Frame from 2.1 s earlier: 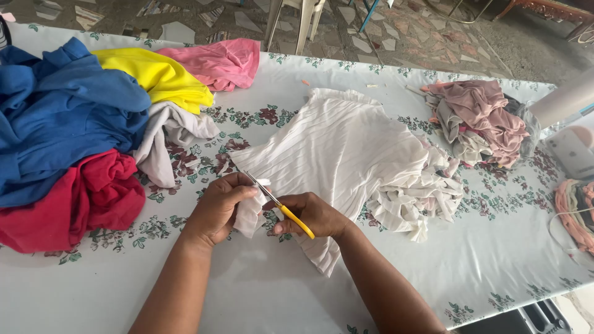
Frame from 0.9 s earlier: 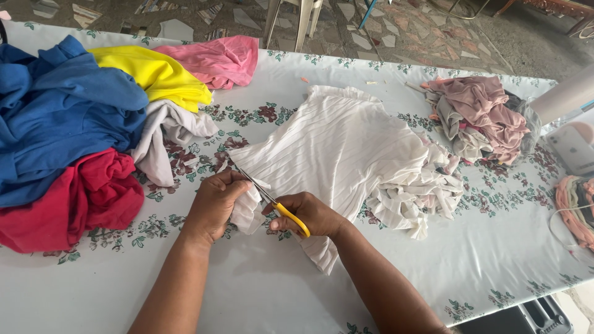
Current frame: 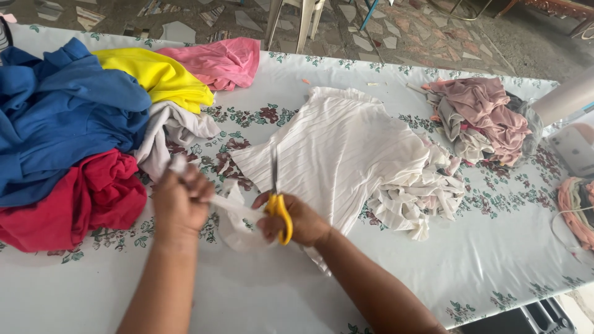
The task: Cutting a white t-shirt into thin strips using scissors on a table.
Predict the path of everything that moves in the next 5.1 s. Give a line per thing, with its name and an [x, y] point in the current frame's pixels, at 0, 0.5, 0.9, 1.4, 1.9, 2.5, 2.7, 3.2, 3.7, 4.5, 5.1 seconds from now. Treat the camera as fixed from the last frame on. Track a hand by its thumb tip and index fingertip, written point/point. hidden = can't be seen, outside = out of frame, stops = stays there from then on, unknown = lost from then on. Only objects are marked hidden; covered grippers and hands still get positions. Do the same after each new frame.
yellow-handled scissors: [276, 199] [372, 158] [404, 166] [413, 170] [353, 161] [310, 181] [308, 184] [339, 170] [403, 160] [475, 168] [361, 180]
white ribbed t-shirt: [331, 160] [331, 160] [331, 160] [331, 160] [331, 160] [331, 160] [331, 160] [331, 160] [331, 160] [327, 157] [282, 154]
white fabric strip: [236, 215] [261, 182] [275, 181] [278, 184] [269, 189] [276, 201] [279, 196] [280, 184] [378, 161] hidden hidden
left hand: [171, 158]/[180, 161] [114, 162]/[112, 164] [130, 167]/[128, 161] [119, 168]/[118, 166] [195, 171]/[196, 169] [276, 204]/[277, 200] [271, 200]/[276, 198] [259, 177]/[265, 179] [274, 185]/[271, 175] [243, 151]/[228, 140] [225, 199]/[195, 176]
right hand: [261, 225]/[255, 203] [355, 166]/[354, 158] [389, 160]/[390, 160] [399, 163]/[402, 165] [330, 171]/[336, 164] [293, 203]/[290, 184] [291, 205]/[286, 186] [314, 180]/[319, 166] [372, 167]/[384, 154] [465, 172]/[474, 164] [355, 188]/[355, 171]

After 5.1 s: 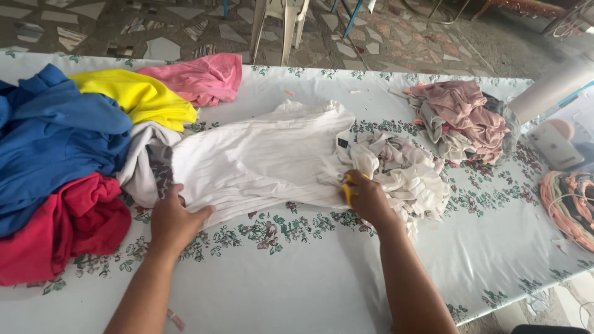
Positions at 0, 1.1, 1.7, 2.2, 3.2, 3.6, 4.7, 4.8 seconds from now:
yellow-handled scissors: [349, 184] [355, 170] [280, 249] [273, 253] [262, 252] stops
left hand: [213, 210]/[182, 187] [243, 227]/[242, 207] [231, 216]/[236, 209] [236, 218]/[240, 207] [238, 224]/[237, 213] stops
right hand: [343, 192]/[343, 175] [350, 182]/[361, 160] [279, 265]/[283, 273] [268, 257]/[273, 279] [253, 259]/[262, 278] [251, 265]/[264, 277] stops

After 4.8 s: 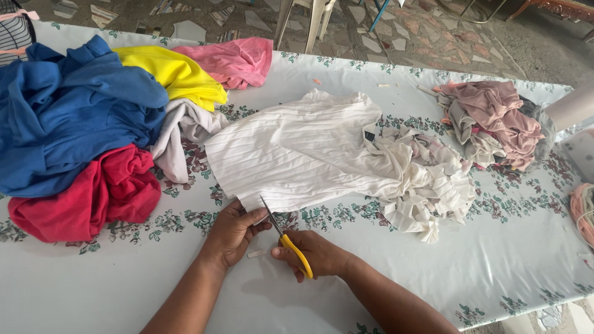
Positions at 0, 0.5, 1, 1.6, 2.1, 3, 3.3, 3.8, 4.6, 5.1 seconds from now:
left hand: [262, 213]/[263, 202] [262, 214]/[262, 202] [266, 218]/[265, 206] [266, 219]/[265, 206] [262, 216]/[262, 207] [268, 230]/[267, 213] [270, 234]/[269, 219] [271, 234]/[270, 219] [266, 231]/[269, 230] [271, 239]/[262, 235]
right hand: [273, 250]/[288, 264] [274, 252]/[290, 264] [272, 248]/[286, 260] [273, 247]/[291, 261] [274, 256]/[292, 268] [274, 253]/[293, 268] [274, 254]/[279, 260] [276, 257]/[290, 264] [271, 239]/[288, 259] [267, 239]/[286, 257]

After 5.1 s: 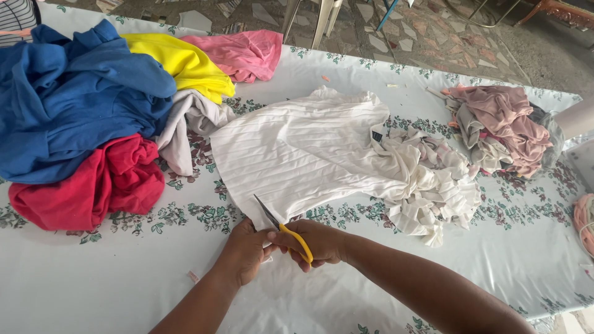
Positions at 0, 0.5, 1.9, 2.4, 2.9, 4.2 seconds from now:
yellow-handled scissors: [282, 227] [280, 221] [273, 214] [273, 213] [278, 219] [279, 216]
left hand: [273, 235]/[264, 231] [275, 234]/[276, 224] [273, 238]/[277, 233] [278, 236]/[270, 237] [246, 177]/[231, 183] [269, 210]/[262, 200]
right hand: [270, 235]/[288, 253] [269, 224]/[285, 248] [260, 226]/[281, 245] [261, 224]/[279, 242] [266, 228]/[279, 242] [269, 224]/[277, 237]

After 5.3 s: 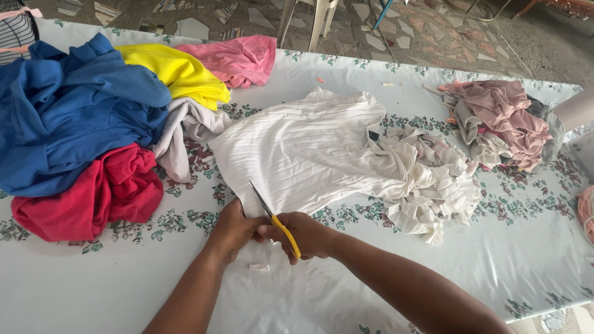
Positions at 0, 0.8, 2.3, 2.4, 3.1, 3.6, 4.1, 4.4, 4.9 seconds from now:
yellow-handled scissors: [274, 219] [272, 209] [268, 211] [268, 211] [267, 211] [271, 215] [271, 208] [271, 210] [268, 201]
left hand: [271, 219]/[263, 212] [275, 227]/[267, 217] [258, 206]/[251, 191] [258, 206]/[251, 191] [264, 215]/[256, 198] [262, 208]/[257, 198] [260, 197]/[256, 190] [260, 201]/[255, 190] [265, 208]/[258, 190]
right hand: [260, 228]/[274, 240] [263, 216]/[275, 232] [257, 220]/[269, 232] [255, 221]/[265, 232] [255, 222]/[265, 230] [261, 226]/[271, 235] [259, 218]/[272, 229] [260, 219]/[272, 231] [254, 210]/[270, 222]

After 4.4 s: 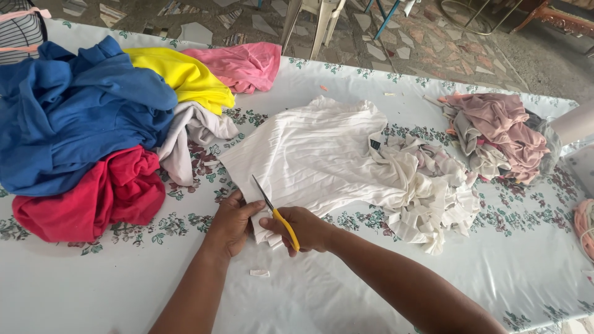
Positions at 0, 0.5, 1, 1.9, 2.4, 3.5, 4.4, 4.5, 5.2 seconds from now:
yellow-handled scissors: [275, 212] [272, 204] [283, 217] [283, 218] [287, 222] [283, 221] [282, 215] [283, 219] [281, 212]
left hand: [263, 204]/[259, 192] [268, 211]/[261, 192] [259, 185]/[259, 195] [267, 200]/[263, 184] [254, 190]/[262, 198] [247, 184]/[252, 176] [264, 195]/[263, 188] [256, 184]/[257, 188] [259, 193]/[255, 181]
right hand: [263, 222]/[275, 233] [258, 213]/[273, 224] [275, 229]/[285, 239] [273, 229]/[282, 241] [278, 232]/[284, 243] [274, 232]/[281, 240] [273, 225]/[282, 236] [273, 231]/[285, 241] [271, 221]/[281, 233]

